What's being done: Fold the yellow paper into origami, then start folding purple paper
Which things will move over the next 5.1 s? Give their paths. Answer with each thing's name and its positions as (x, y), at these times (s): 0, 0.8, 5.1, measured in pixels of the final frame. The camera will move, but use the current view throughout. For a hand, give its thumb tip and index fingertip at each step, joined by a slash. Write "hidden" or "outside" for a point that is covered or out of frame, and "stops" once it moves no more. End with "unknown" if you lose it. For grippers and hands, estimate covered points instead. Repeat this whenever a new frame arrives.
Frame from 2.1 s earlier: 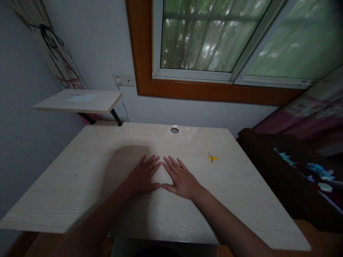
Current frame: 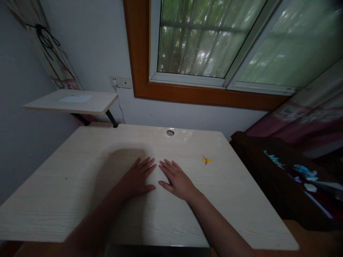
left hand: (154, 189)/(156, 167) (145, 172)/(149, 169) (147, 172)/(148, 170)
right hand: (161, 185)/(158, 167) (174, 170)/(168, 167) (318, 189)/(323, 198)

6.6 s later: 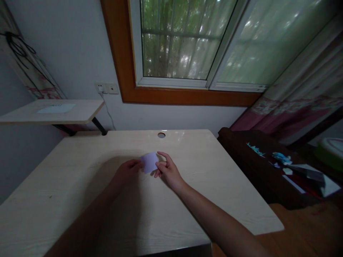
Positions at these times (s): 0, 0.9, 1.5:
left hand: (143, 163)/(143, 165) (142, 157)/(140, 148) (141, 156)/(140, 149)
right hand: (157, 163)/(158, 154) (156, 162)/(151, 160) (158, 164)/(152, 161)

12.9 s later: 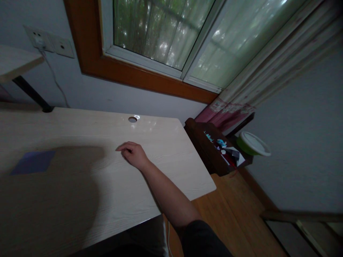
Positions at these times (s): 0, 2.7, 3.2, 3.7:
small white earbud: hidden hidden outside (80, 251)
right hand: (125, 151)/(117, 151) (125, 151)/(116, 152) (108, 159)/(102, 160) (97, 177)/(91, 178)

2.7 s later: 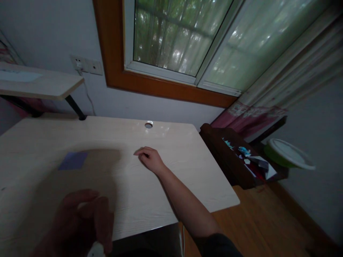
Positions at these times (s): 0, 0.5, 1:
small white earbud: hidden (101, 252) (115, 239)
right hand: (143, 156)/(135, 156) (132, 162)/(127, 162) (126, 177)/(121, 177)

